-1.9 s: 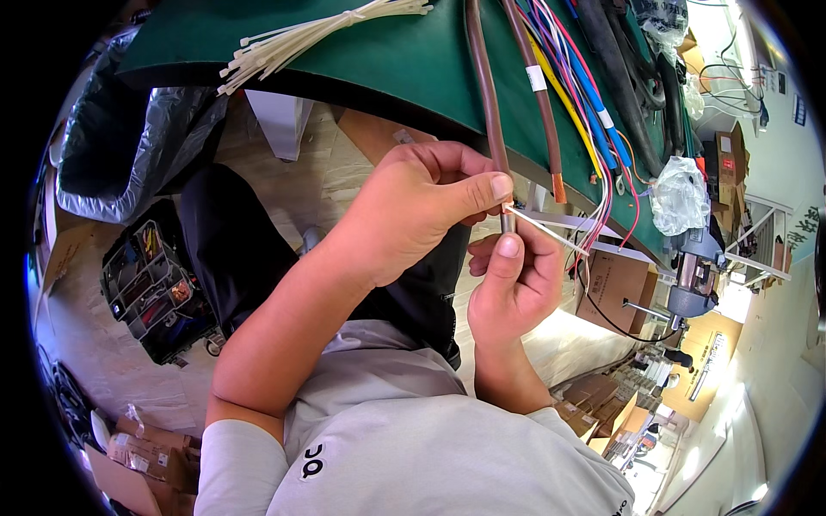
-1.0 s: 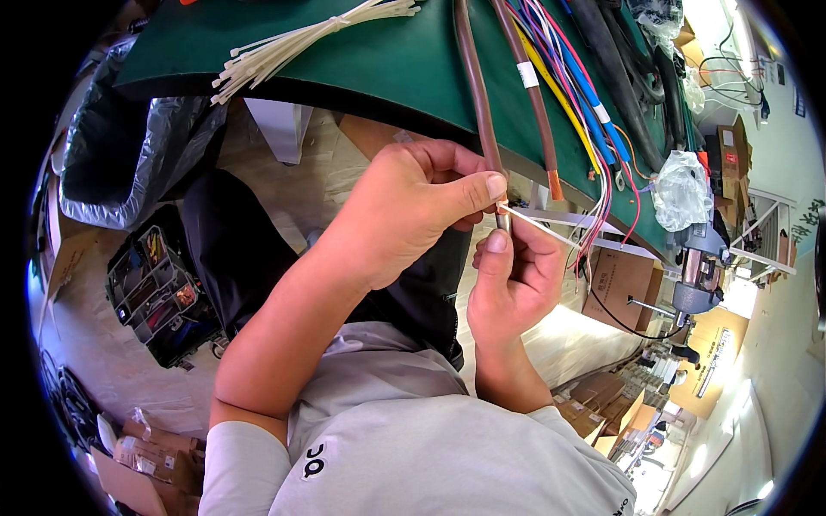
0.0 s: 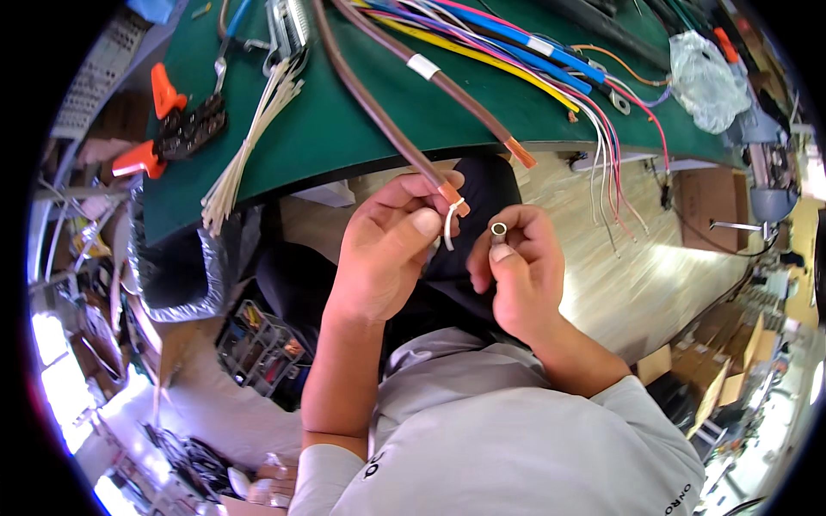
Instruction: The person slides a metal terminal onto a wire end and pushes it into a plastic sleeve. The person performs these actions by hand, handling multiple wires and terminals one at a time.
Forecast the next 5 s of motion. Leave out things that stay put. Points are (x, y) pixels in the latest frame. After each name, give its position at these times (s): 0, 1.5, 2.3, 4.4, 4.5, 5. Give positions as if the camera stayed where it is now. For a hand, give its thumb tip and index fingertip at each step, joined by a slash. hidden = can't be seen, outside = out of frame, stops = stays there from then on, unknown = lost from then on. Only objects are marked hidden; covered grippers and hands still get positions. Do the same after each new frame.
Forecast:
thick brown wire with a white zip tie on its stripped end: (366, 103) (340, 85) (336, 83) (336, 98) stops
silver metal ring terminal lug: (498, 235) (448, 223) (456, 245) (480, 253) (489, 257) (481, 249)
left hand: (433, 209)/(442, 185) (401, 172)/(429, 191) (396, 174)/(426, 193) (312, 477)/(317, 478) (319, 478)/(323, 479) (335, 433)/(338, 427)
right hand: (498, 237)/(487, 229) (438, 209)/(433, 248) (416, 235)/(452, 205) (476, 264)/(467, 240) (484, 265)/(473, 244) (478, 259)/(474, 227)

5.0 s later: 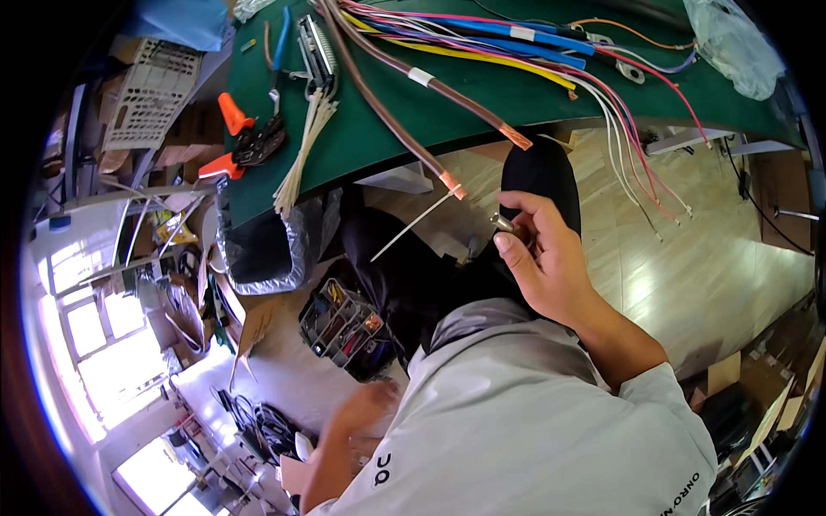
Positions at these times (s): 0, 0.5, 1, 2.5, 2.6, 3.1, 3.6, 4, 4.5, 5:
thick brown wire with a white zip tie on its stripped end: (377, 108) (380, 105) (378, 106) (393, 107) (394, 108) (400, 108) (399, 110) (376, 116) (365, 81) (363, 76)
silver metal ring terminal lug: (506, 226) (494, 207) (487, 197) (489, 195) (491, 194) (497, 192) (502, 189) (504, 201) (491, 207) (484, 205)
left hand: (390, 395)/(395, 391) (423, 173)/(457, 172) (441, 171)/(462, 165) (454, 164)/(476, 162) (455, 163)/(477, 162) (461, 164)/(480, 162) (459, 161)/(479, 163) (349, 191)/(373, 177) (443, 198)/(468, 172) (438, 184)/(461, 169)
right hand: (502, 234)/(500, 205) (488, 216)/(494, 201) (482, 207)/(491, 187) (484, 205)/(491, 181) (486, 207)/(494, 181) (489, 206)/(499, 183) (495, 201)/(503, 181) (494, 213)/(505, 194) (482, 218)/(494, 198) (473, 213)/(486, 190)

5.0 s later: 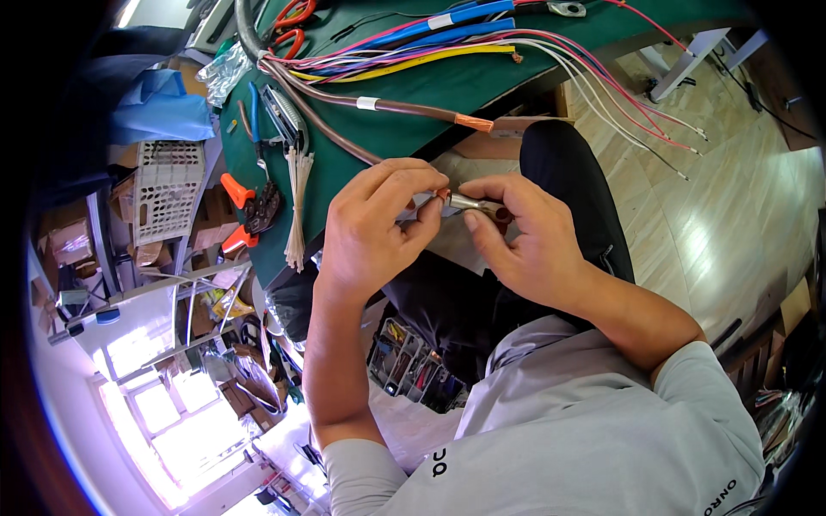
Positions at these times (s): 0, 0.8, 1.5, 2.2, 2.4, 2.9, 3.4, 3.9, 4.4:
thick brown wire with a white zip tie on its stripped end: (316, 124) (317, 122) (316, 121) (317, 120) (317, 119) (316, 122) (323, 134) (330, 140) (336, 141)
silver metal ring terminal lug: (475, 205) (473, 200) (473, 202) (477, 199) (477, 199) (470, 198) (473, 193) (477, 189) (479, 189)
left hand: (427, 200)/(439, 177) (431, 201)/(438, 181) (432, 199)/(440, 182) (433, 198)/(440, 181) (432, 197)/(439, 180) (433, 198)/(441, 178) (432, 191)/(442, 177) (439, 192)/(447, 172) (444, 193)/(448, 172)
right hand: (467, 217)/(472, 189) (467, 208)/(465, 190) (466, 208)/(465, 187) (466, 208)/(462, 189) (465, 209)/(464, 191) (462, 210)/(471, 187) (469, 208)/(471, 184) (487, 195)/(472, 177) (483, 198)/(477, 178)

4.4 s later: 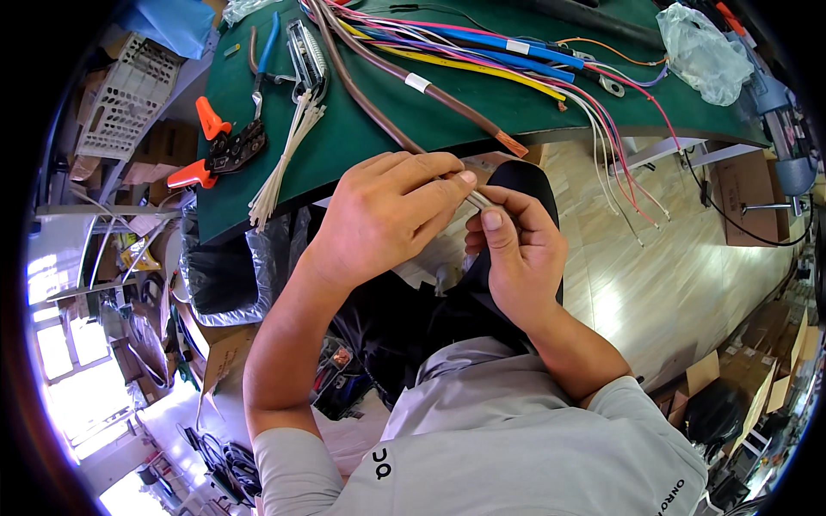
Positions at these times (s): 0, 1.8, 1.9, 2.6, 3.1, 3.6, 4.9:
silver metal ring terminal lug: (481, 203) (479, 203) (479, 203) (481, 200) (478, 203) (469, 202) (464, 198)
left hand: (445, 196)/(464, 177) (428, 195)/(451, 159) (428, 198)/(448, 159) (408, 159)/(446, 166) (413, 156)/(446, 165) (411, 154)/(446, 166) (411, 166)/(454, 170)
right hand: (486, 212)/(479, 192) (467, 217)/(475, 194) (468, 219)/(475, 194) (471, 216)/(479, 195) (460, 215)/(472, 194) (452, 219)/(465, 199) (466, 212)/(476, 207)

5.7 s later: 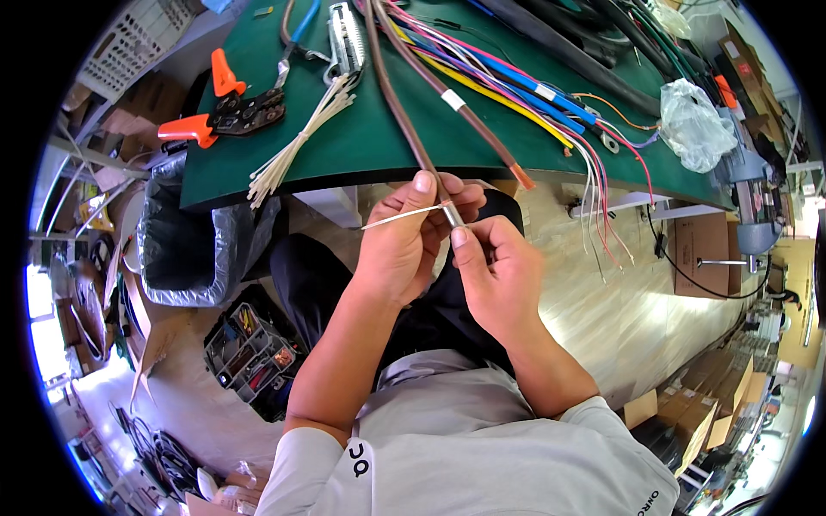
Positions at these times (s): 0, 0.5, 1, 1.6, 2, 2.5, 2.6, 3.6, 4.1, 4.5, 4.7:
thick brown wire with a white zip tie on its stripped end: (394, 106) (390, 106) (394, 113) (388, 97) (388, 77) (392, 66) (395, 65) (387, 60) (387, 66) (383, 66) (389, 59)
silver metal ring terminal lug: (456, 221) (462, 231) (460, 220) (464, 230) (448, 224) (434, 225) (432, 226) (438, 221) (427, 226) (430, 232) (438, 231)
left hand: (420, 171)/(453, 187) (408, 172)/(451, 180) (431, 211)/(437, 201) (317, 216)/(331, 216) (414, 168)/(442, 168) (413, 190)/(441, 193) (409, 191)/(438, 193) (431, 214)/(445, 197) (426, 216)/(440, 197) (424, 222)/(439, 199) (436, 222)/(441, 198)
right hand: (455, 234)/(462, 240) (479, 244)/(482, 239) (458, 234)/(474, 218) (533, 222)/(457, 219) (407, 243)/(376, 231) (387, 217)/(361, 224) (385, 213)/(358, 220) (411, 229)/(403, 225) (430, 220)/(420, 209) (424, 223)/(414, 220) (433, 233)/(428, 232)

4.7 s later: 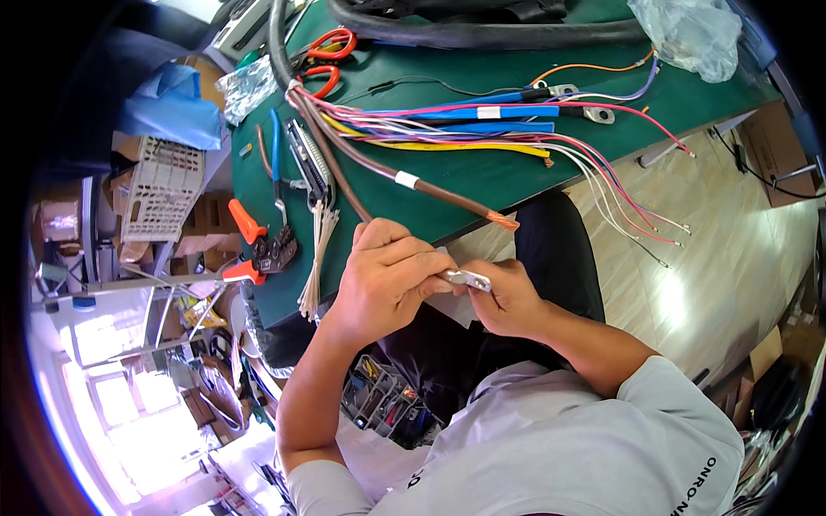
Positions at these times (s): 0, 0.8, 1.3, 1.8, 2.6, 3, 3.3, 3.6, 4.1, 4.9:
thick brown wire with a white zip tie on its stripped end: (337, 173) (343, 193) (376, 208) (384, 211) (381, 209) (381, 212) (381, 213) (390, 220) (413, 204) (384, 215)
silver metal ring terminal lug: (469, 279) (480, 272) (509, 253) (511, 242) (505, 250) (499, 252) (503, 254) (524, 261) (548, 261) (525, 272)
left hand: (448, 285)/(443, 265) (444, 279)/(432, 247) (452, 279)/(458, 259) (451, 264)/(458, 253) (429, 253)/(464, 254) (426, 255)/(466, 248) (438, 269)/(465, 251) (453, 278)/(465, 262) (478, 282)/(473, 265) (451, 282)/(462, 265)
right hand: (463, 284)/(456, 287) (459, 290)/(452, 281) (496, 286)/(487, 269) (487, 279)/(495, 269) (473, 283)/(491, 285) (473, 278)/(488, 285) (483, 283)/(485, 284) (492, 292)/(495, 279) (500, 270)/(503, 269) (495, 281)/(494, 279)

